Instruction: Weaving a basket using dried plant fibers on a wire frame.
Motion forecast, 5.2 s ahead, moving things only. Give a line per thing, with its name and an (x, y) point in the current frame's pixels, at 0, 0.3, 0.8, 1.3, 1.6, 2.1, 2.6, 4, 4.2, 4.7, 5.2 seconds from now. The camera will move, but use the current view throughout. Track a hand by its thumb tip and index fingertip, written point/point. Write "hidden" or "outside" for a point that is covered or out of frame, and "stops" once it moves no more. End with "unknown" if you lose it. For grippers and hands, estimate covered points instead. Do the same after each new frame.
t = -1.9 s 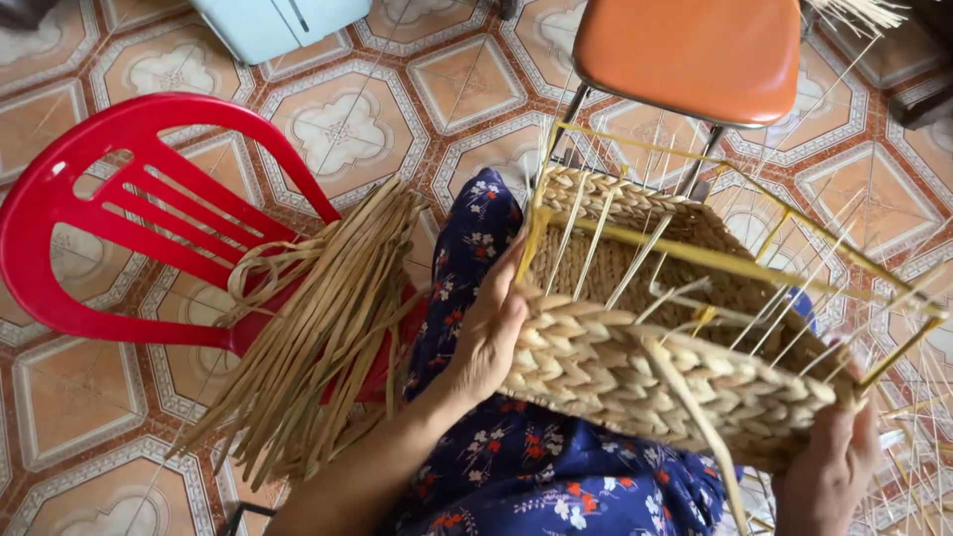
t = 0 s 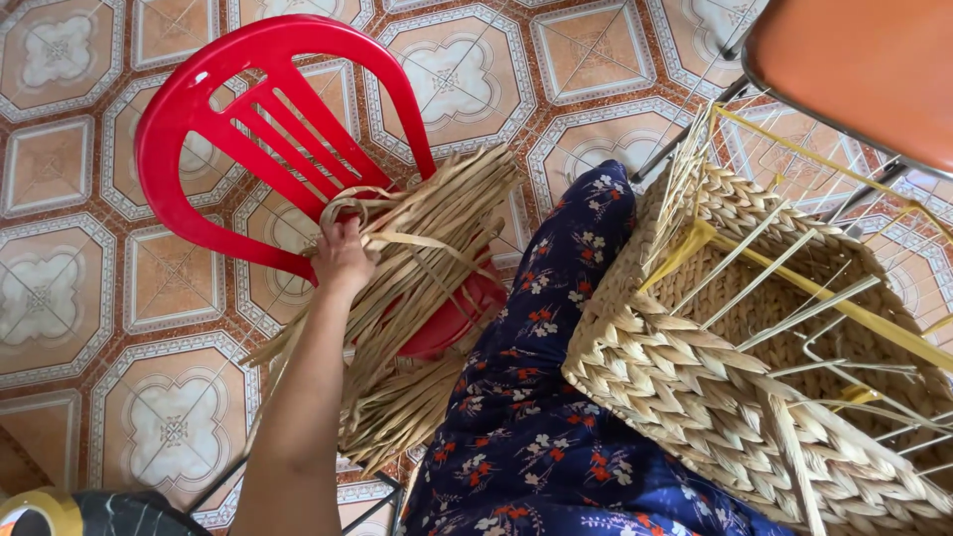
woven basket on yellow wire frame: hidden hidden (780, 330) (806, 347) (806, 347) (806, 347) (806, 347) (798, 356) stops
long dried fiber strand: (410, 241) (406, 246) (353, 159) (302, 178) (363, 270) (659, 360) (733, 492) (883, 481) (885, 475) (890, 465) (812, 452)
left hand: (370, 251)/(351, 215) (392, 257)/(380, 237) (350, 182)/(353, 180) (254, 173)/(266, 152) (356, 275)/(369, 257) (453, 250)/(469, 236) (674, 413)/(686, 400) (779, 443)/(782, 437) (787, 403)/(790, 397) (793, 432)/(826, 426) (787, 483)/(787, 456)

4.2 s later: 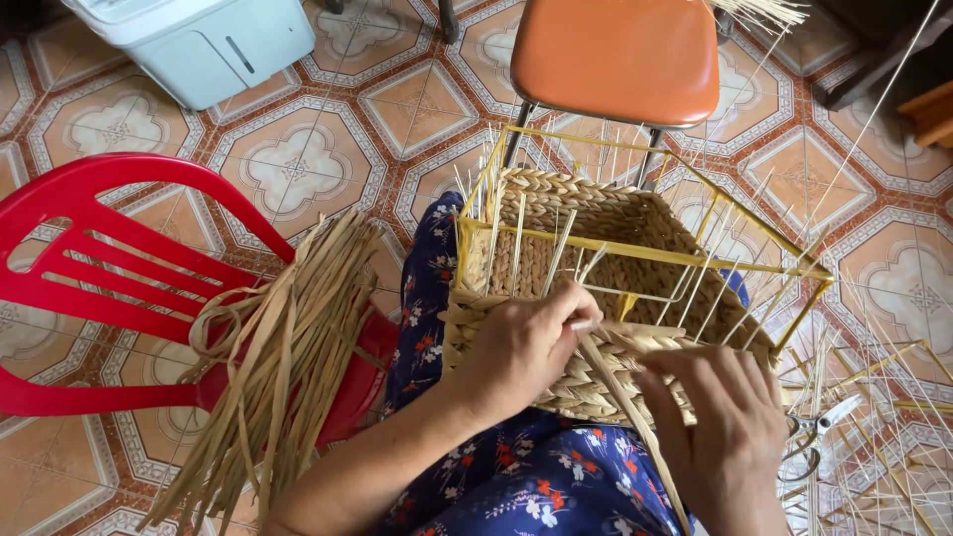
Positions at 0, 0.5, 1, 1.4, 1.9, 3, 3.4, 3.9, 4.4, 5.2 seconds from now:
long dried fiber strand: (655, 341) (662, 333) (612, 348) (607, 388) (464, 295) (740, 344) (784, 376) (801, 383) (773, 389) (751, 425)
left hand: (584, 320)/(581, 314) (602, 340)/(614, 325) (606, 379)/(591, 357) (611, 334)/(604, 315) (612, 330)/(615, 314) (589, 334)/(593, 311) (576, 337)/(588, 325) (607, 356)/(650, 333) (623, 335)/(627, 335) (633, 354)/(639, 342)
right hand: (641, 372)/(656, 365) (677, 341)/(691, 316) (620, 346)/(612, 315) (660, 330)/(654, 299) (651, 312)/(659, 302) (798, 342)/(776, 334) (911, 411)/(876, 408) (648, 389)/(654, 362) (681, 367)/(678, 332) (690, 359)/(691, 360)

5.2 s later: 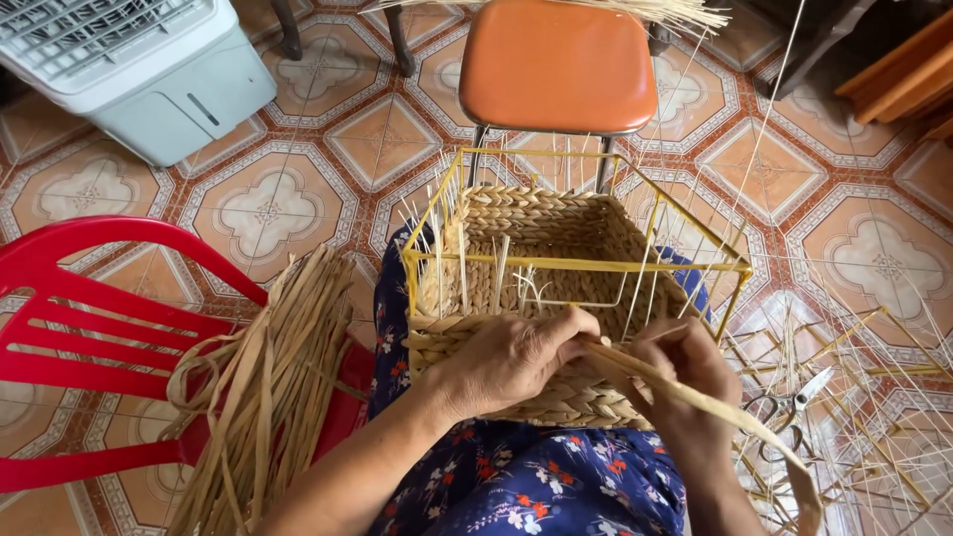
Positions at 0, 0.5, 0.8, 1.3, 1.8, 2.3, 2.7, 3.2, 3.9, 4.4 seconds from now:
long dried fiber strand: (700, 399) (639, 429) (635, 430) (676, 356) (738, 363) (675, 399) (673, 390) (706, 361) (801, 370) (711, 442)
left hand: (584, 346)/(587, 334) (611, 344)/(621, 324) (598, 328)/(606, 321) (628, 346)/(629, 333) (608, 334)/(609, 312) (635, 341)/(639, 338) (598, 332)/(583, 319) (654, 354)/(649, 333) (636, 336)/(634, 324) (653, 335)/(653, 331)
right hand: (643, 345)/(644, 346) (676, 367)/(697, 346) (691, 379)/(717, 374) (674, 367)/(687, 353) (669, 328)/(668, 322) (705, 362)/(718, 337) (700, 390)/(724, 360) (742, 396)/(740, 368) (690, 339)/(680, 330) (712, 380)/(734, 341)

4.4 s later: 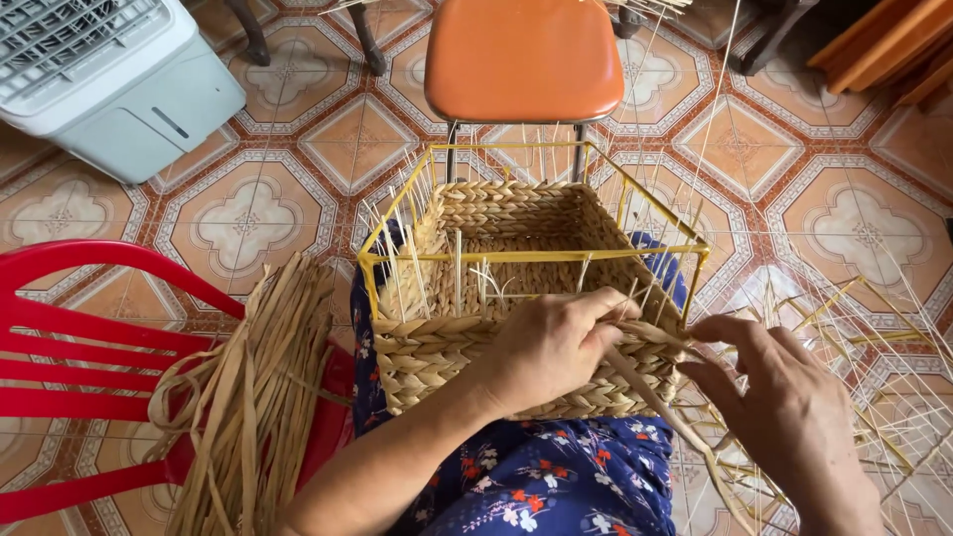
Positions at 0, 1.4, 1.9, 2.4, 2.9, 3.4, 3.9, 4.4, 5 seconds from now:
long dried fiber strand: (685, 429) (660, 372) (692, 339) (722, 348) (672, 352) (728, 333) (697, 338) (711, 356) (701, 373)
left hand: (624, 326)/(625, 321) (623, 323)/(619, 311) (647, 329)/(652, 322) (634, 339)/(628, 281) (643, 337)/(642, 321) (654, 317)/(648, 318) (662, 320)/(662, 302) (662, 350)/(673, 314) (668, 308)/(662, 304)
right hand: (687, 366)/(706, 325) (660, 334)/(659, 329) (714, 349)/(731, 334) (669, 433)/(683, 411) (681, 343)/(677, 309) (716, 341)/(716, 317) (723, 343)/(732, 328) (739, 348)/(748, 330) (707, 295)/(695, 267)

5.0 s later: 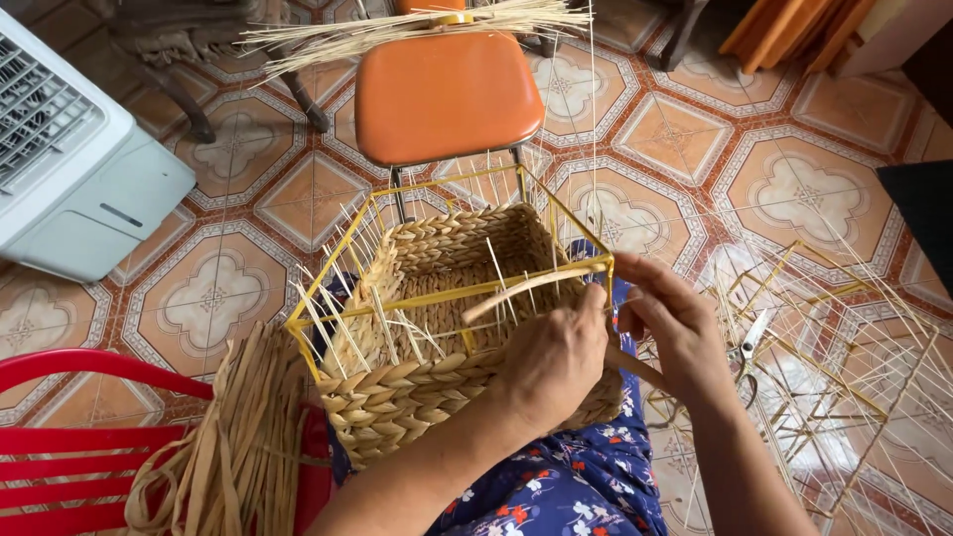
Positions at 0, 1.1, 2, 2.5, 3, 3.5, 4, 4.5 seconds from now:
long dried fiber strand: (640, 368) (632, 354) (606, 314) (600, 319) (598, 318) (600, 300) (572, 367) (486, 431)
left hand: (599, 311)/(593, 308) (603, 325)/(605, 310) (587, 310)/(590, 291) (586, 307)/(582, 298) (587, 306)/(580, 298) (594, 349)/(577, 323) (541, 408)/(558, 359) (422, 477)/(453, 486)
right hand: (633, 292)/(618, 267) (642, 368)/(643, 347) (622, 319)/(619, 293) (606, 334)/(625, 283) (607, 337)/(642, 271) (612, 338)/(628, 298) (626, 344)/(621, 310) (603, 326)/(590, 300)

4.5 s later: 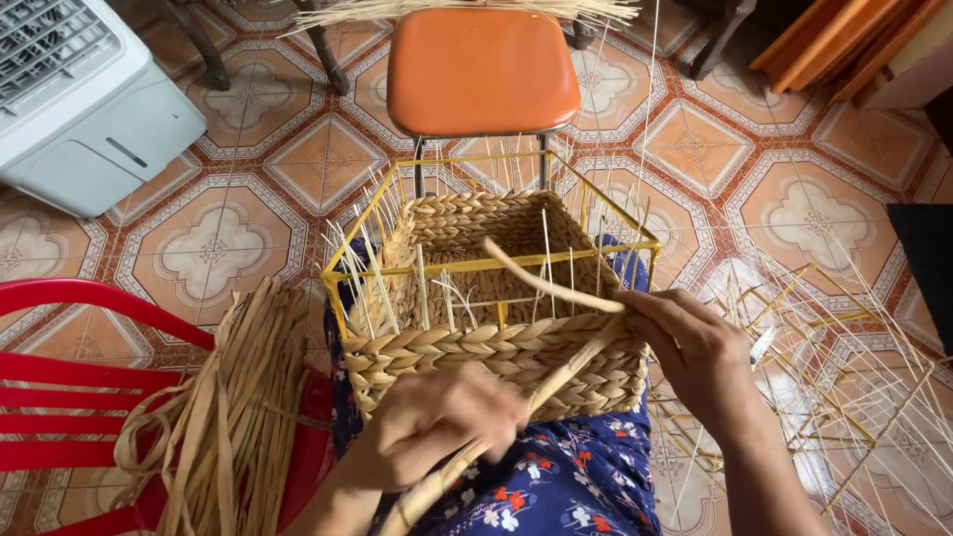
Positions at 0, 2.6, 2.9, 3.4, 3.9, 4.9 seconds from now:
long dried fiber strand: (529, 405) hidden (482, 469) (557, 423) (617, 366) (563, 327)
second long dried fiber strand: hidden (212, 370) (232, 448) (412, 404) (432, 393) (540, 345)
left hand: (465, 443)/(489, 455) (217, 376)/(219, 369) (384, 415)/(385, 384) (585, 390)/(585, 370) (629, 330)/(624, 319) (533, 351)/(536, 345)

